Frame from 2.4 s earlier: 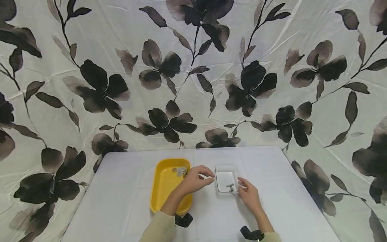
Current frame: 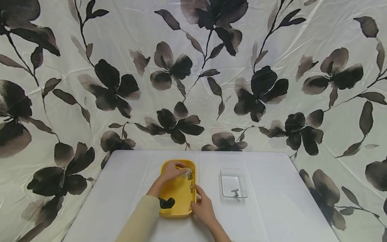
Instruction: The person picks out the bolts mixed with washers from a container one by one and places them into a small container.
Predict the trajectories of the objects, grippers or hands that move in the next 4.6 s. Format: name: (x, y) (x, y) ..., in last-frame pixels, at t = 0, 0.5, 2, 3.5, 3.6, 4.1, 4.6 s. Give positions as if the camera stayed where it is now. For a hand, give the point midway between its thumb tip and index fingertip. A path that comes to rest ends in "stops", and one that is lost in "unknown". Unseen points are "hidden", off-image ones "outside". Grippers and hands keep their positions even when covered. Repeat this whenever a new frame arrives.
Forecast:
small silver bolt: hidden hidden (185, 175) (186, 173) (188, 173) (193, 175) (201, 176)
left hand: (181, 168) (187, 173) (180, 176) (181, 173) (182, 173) (187, 175) (193, 176)
right hand: (187, 192) (188, 192) (188, 191) (192, 190) (195, 189) (220, 183) (235, 183)

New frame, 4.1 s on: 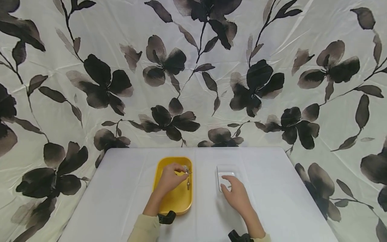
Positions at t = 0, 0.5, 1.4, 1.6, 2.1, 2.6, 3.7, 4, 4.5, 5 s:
small silver bolt: (189, 173) (197, 173) (213, 173) (218, 175) (228, 174) (233, 174) (228, 182) stops
left hand: (183, 173) (190, 173) (205, 172) (210, 173) (220, 173) (225, 172) (223, 173) (216, 168) (204, 162) (192, 161)
right hand: (216, 180) (231, 179) (233, 182) (234, 183) (234, 182) (233, 182) (234, 183) (233, 183) (232, 182) (211, 178)

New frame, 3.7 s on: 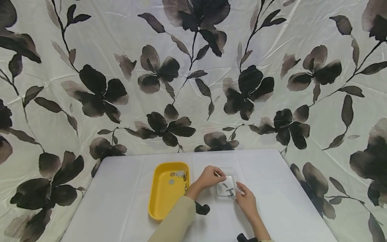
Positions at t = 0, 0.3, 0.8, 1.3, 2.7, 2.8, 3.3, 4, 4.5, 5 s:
small silver bolt: hidden hidden hidden hidden hidden hidden (181, 178) (182, 176) (183, 173) (188, 172)
left hand: (219, 176) (213, 172) (200, 166) (189, 165) (180, 178) (179, 178) (175, 178) (176, 174) (177, 171) (181, 172)
right hand: (231, 185) (230, 185) (229, 184) (208, 181) (181, 196) stops

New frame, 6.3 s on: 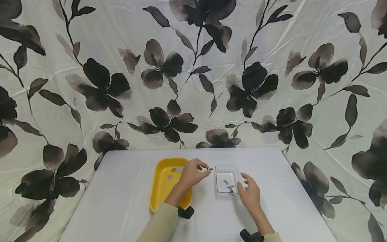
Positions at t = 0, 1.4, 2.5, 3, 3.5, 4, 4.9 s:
small silver bolt: (210, 169) (222, 169) (220, 184) stops
left hand: (204, 169) (215, 169) (223, 169) (217, 170) (205, 166) (186, 164) (180, 167)
right hand: (234, 177) (232, 181) (231, 181) (231, 182) (231, 180) (221, 177) (186, 184)

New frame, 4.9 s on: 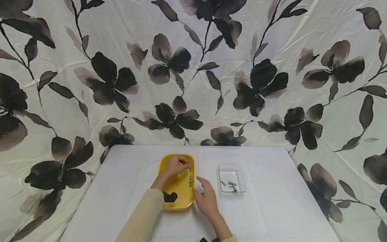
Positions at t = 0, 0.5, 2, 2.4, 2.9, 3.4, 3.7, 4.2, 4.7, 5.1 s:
left hand: (184, 164) (188, 165) (184, 171) (184, 170) (183, 170) (184, 171) (183, 170) (184, 167) (186, 169) (191, 169)
right hand: (190, 181) (187, 186) (187, 187) (187, 187) (187, 186) (187, 187) (187, 187) (187, 187) (191, 183) (206, 176)

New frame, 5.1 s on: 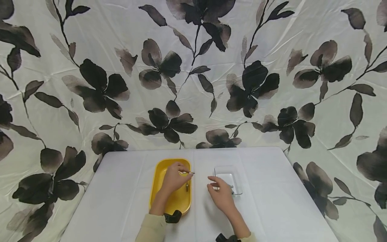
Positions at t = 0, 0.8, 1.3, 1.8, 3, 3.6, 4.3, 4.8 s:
small silver bolt: (192, 173) (200, 175) (207, 178) (218, 180) (231, 178) (224, 185) stops
left hand: (186, 173) (193, 175) (201, 178) (212, 179) (224, 177) (216, 173) (202, 170) (187, 167)
right hand: (202, 180) (233, 178) (232, 183) (232, 182) (232, 183) (231, 183) (231, 183) (226, 180)

